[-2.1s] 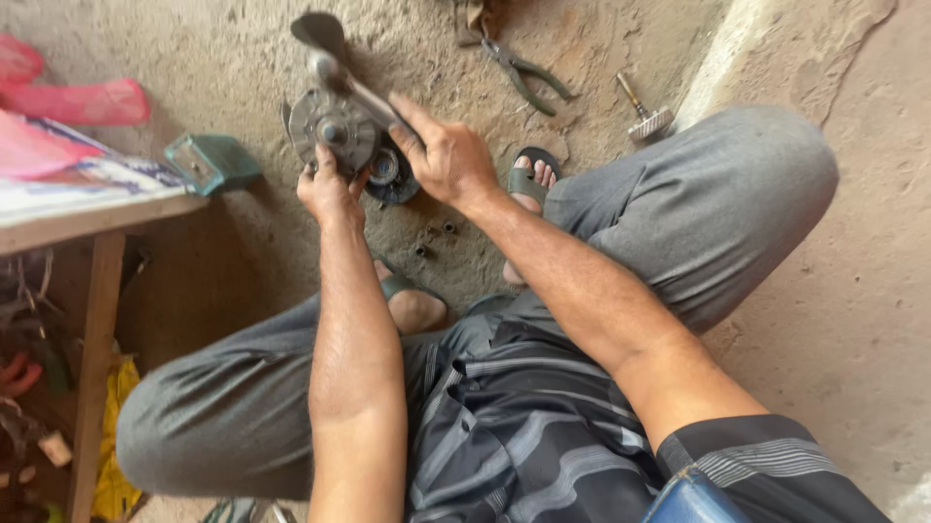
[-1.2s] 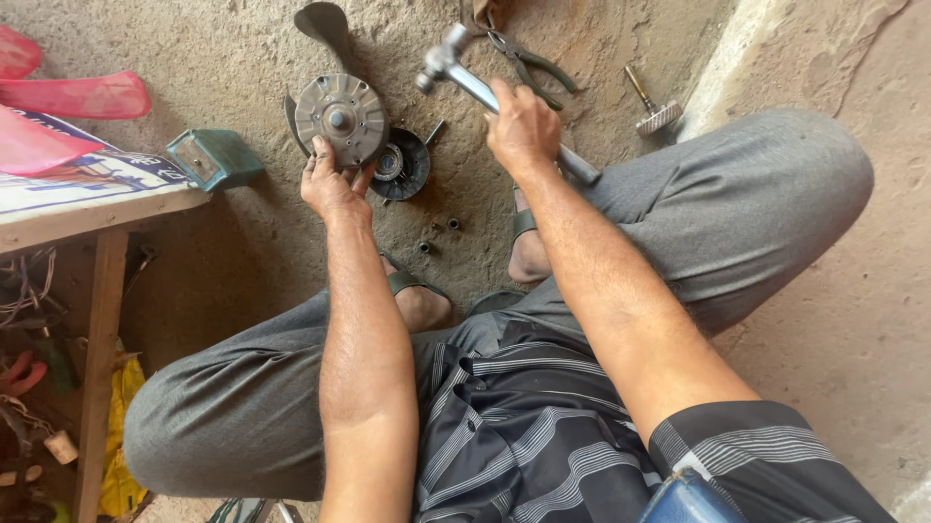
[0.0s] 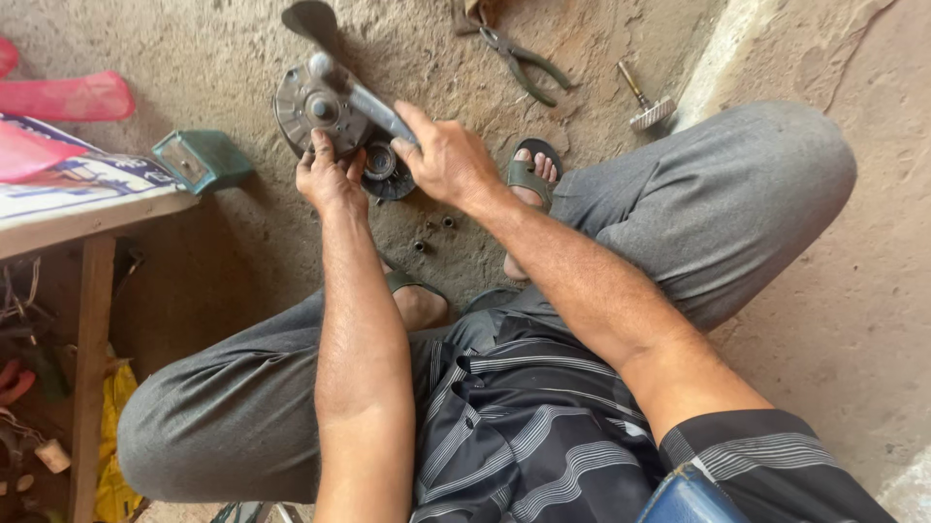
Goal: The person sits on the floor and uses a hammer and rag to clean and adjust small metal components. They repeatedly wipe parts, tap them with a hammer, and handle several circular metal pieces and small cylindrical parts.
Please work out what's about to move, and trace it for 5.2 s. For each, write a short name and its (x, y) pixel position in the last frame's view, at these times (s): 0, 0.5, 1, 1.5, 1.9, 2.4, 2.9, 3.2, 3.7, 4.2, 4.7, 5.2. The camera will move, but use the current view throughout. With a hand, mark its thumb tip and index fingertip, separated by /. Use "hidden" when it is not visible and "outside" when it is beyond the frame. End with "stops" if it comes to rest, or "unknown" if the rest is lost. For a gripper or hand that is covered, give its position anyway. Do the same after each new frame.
ball-peen hammer: (375, 109) (383, 134) (494, 94) (509, 114) (513, 110) (545, 141) (556, 144) (565, 150) stops
gray metal motor end cover: (321, 110) (322, 118) (345, 115) (365, 109) (385, 113) (414, 115) (422, 120) (432, 117) (408, 112) (394, 126) (395, 141) (398, 145)
left hand: (313, 139)/(314, 147) (316, 139)/(315, 147) (328, 142)/(314, 146) (340, 138)/(332, 127) (354, 137)/(346, 116) (379, 136)/(370, 111) (388, 139)/(379, 113) (396, 136)/(389, 111) (361, 131)/(368, 105) (339, 127)/(368, 103) (320, 133)/(372, 109) (316, 139)/(378, 115)
right hand: (398, 144)/(405, 108) (403, 163)/(405, 123) (512, 126)/(506, 97) (526, 154)/(530, 138) (530, 147)/(534, 130) (571, 162)/(584, 153) (588, 162)/(603, 153) (517, 110)/(526, 98) (438, 143)/(447, 110) (449, 153)/(435, 92) (426, 128)/(434, 103) (433, 130)/(435, 102)

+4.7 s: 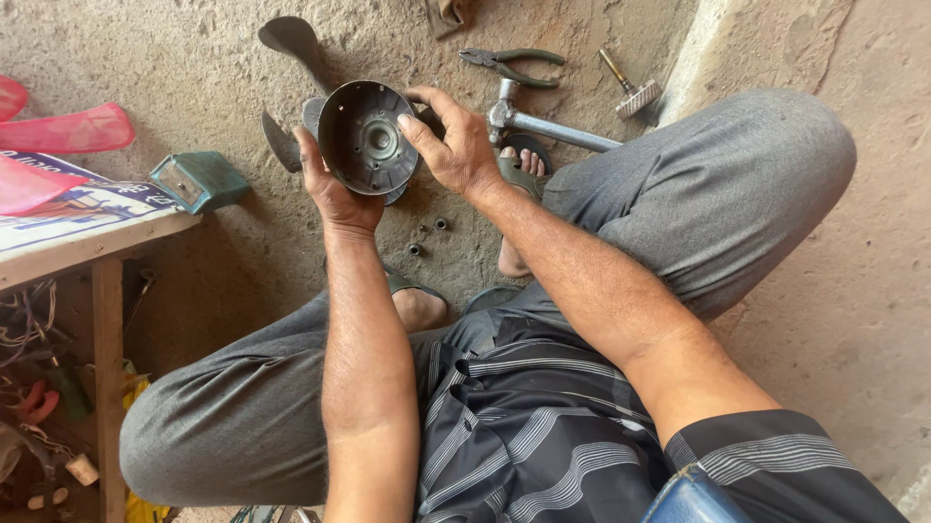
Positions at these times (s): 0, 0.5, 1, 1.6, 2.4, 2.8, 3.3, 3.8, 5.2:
gray metal motor end cover: (370, 138) (373, 142) (379, 141) (386, 139) (475, 79) (484, 60) (477, 59) stops
black round metal cup with ring inside: (394, 195) (394, 195) (394, 195) (394, 195) (394, 195) (394, 195) (358, 159) (374, 148) (419, 124)
left hand: (296, 136)/(348, 108) (293, 143)/(357, 114) (305, 136)/(355, 113) (322, 131)/(352, 122) (318, 184)/(322, 185) (342, 184)/(338, 189) (365, 195)/(351, 192) (380, 188)/(375, 193) (391, 197)/(387, 190)
right hand: (400, 122)/(407, 96) (407, 123)/(408, 94) (413, 120)/(413, 93) (421, 115)/(419, 94) (493, 83)/(508, 51) (481, 103)/(512, 64) (403, 185)/(406, 161) (422, 178)/(426, 158) (456, 160)/(462, 134)

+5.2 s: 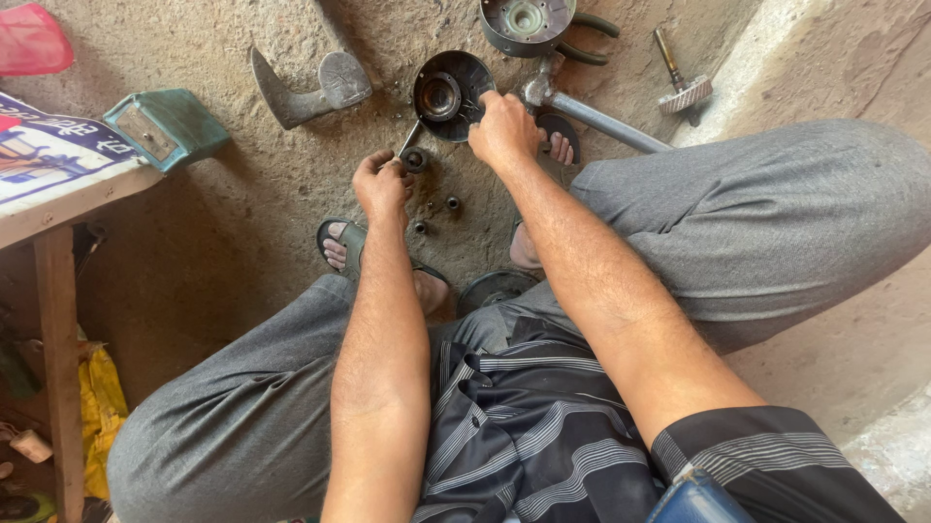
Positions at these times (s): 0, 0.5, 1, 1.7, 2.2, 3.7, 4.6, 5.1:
black round metal cup with ring inside: (452, 96) (451, 99) (451, 95) (455, 96) (459, 97) (466, 120) stops
small metal bushing: (452, 203) (452, 203) (452, 203) (452, 203) hidden (415, 163) (418, 138) (425, 83)
left hand: (397, 162)/(391, 153) (413, 165)/(403, 164) (387, 166)/(378, 159) (446, 215)/(441, 190) (466, 193)/(462, 184) (399, 165)/(414, 142) (412, 142)/(400, 137) (431, 101)/(410, 86)
right hand: (477, 132)/(486, 100) (475, 115)/(484, 97) (476, 127)/(486, 93) (469, 129)/(479, 120) (475, 127)/(479, 117) (428, 172)/(420, 144) unknown

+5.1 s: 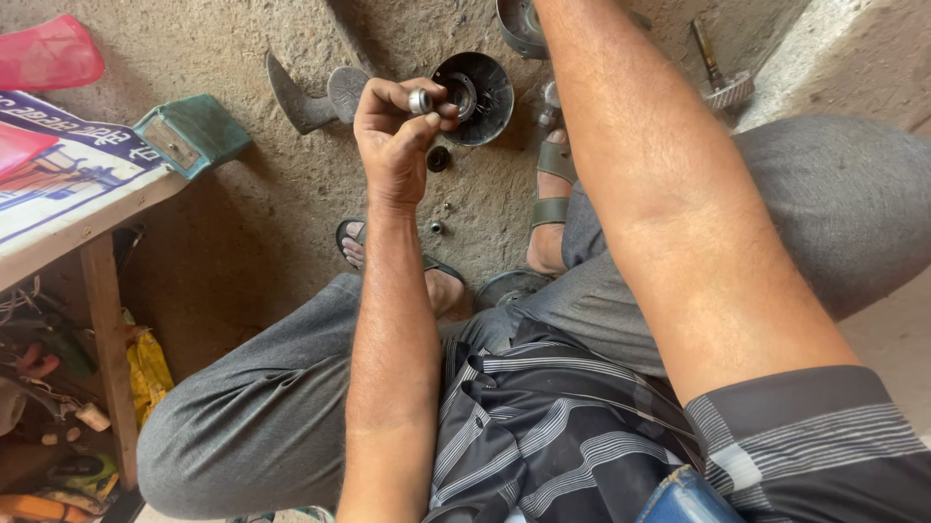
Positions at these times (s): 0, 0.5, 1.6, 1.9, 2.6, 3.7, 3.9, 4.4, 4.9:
small metal bushing: (420, 102) (381, 113) hidden hidden hidden (344, 176) (326, 159) hidden hidden
dirty beige rag: hidden (420, 41) (419, 44) (438, 53) (440, 51) (378, 121) (371, 141) (418, 80) (429, 1)
left hand: (431, 116)/(409, 101) (374, 138)/(359, 105) (261, 203)/(214, 179) (220, 191)/(208, 146) (237, 204)/(236, 200) (332, 197)/(314, 166) (313, 191)/(304, 155) (313, 232)/(300, 194) (339, 166)/(344, 146)

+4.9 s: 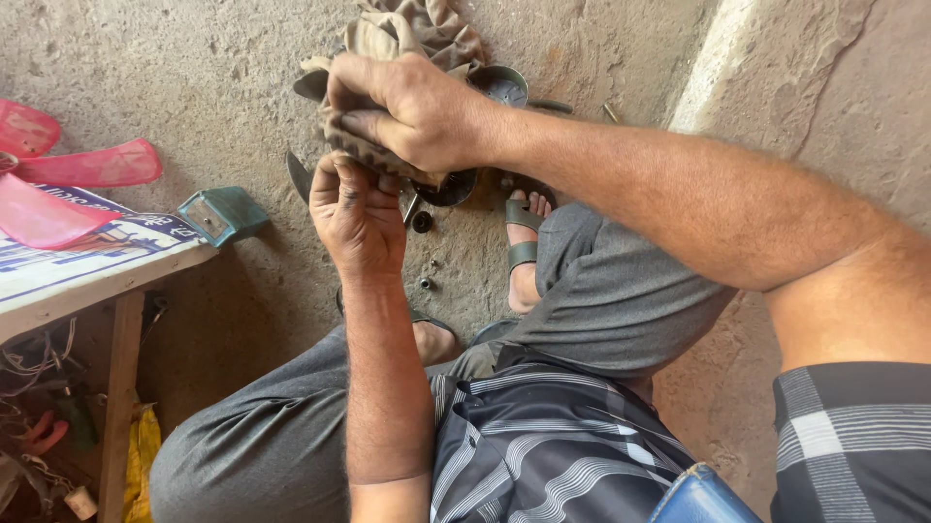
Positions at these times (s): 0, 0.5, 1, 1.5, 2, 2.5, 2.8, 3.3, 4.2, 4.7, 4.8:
small metal bushing: hidden hidden (363, 143) hidden hidden hidden (412, 150) (405, 151) hidden hidden hidden
dirty beige rag: (396, 41) (395, 43) (394, 121) (390, 66) (395, 63) (378, 58) (398, 76) (403, 77) (372, 89) (374, 57) (375, 56)
left hand: (339, 164)/(344, 151) (343, 172)/(338, 146) (346, 162)/(345, 128) (369, 187)/(316, 126) (376, 188)/(305, 100) (373, 163)/(336, 118) (406, 168)/(392, 137) (417, 170)/(392, 134) (377, 162)/(337, 118) (388, 170)/(365, 141) (390, 175)/(364, 141)
right hand: (337, 120)/(337, 111) (327, 154)/(339, 135) (353, 81)/(359, 88) (395, 191)/(358, 173) (383, 183)/(358, 170) (385, 125)/(390, 134) (434, 31)/(432, 49) (407, 18)/(412, 37) (373, 117)/(377, 96) (395, 154)/(395, 144) (398, 156)/(395, 144)

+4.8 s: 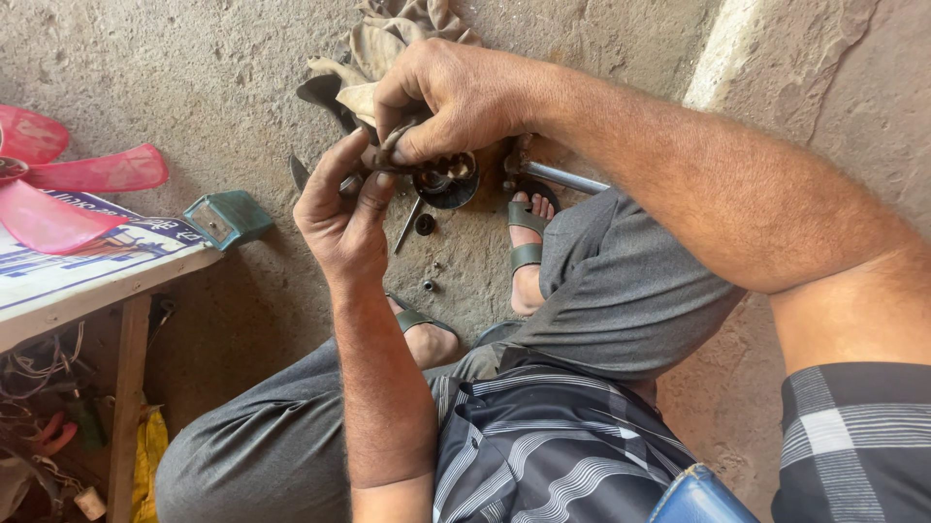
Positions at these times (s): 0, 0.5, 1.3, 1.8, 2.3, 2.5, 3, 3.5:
small metal bushing: hidden hidden (346, 152) (360, 152) (354, 147) (361, 147) (372, 143) (397, 123)
dirty beige rag: (378, 61) (400, 41) (397, 44) (401, 39) (396, 39) (400, 46) (396, 40) (376, 65)
left hand: (393, 179)/(367, 145) (356, 160)/(357, 157) (333, 156)/(338, 115) (352, 166)/(332, 108) (346, 160)/(347, 133) (353, 158)/(349, 136) (364, 157)/(358, 138) (306, 157)/(319, 159)
right hand: (401, 161)/(398, 149) (396, 145)/(369, 130) (367, 158)/(370, 145) (373, 151)/(373, 138) (371, 150)/(369, 137) (375, 158)/(352, 135) (381, 156)/(361, 129) (403, 140)/(385, 112)

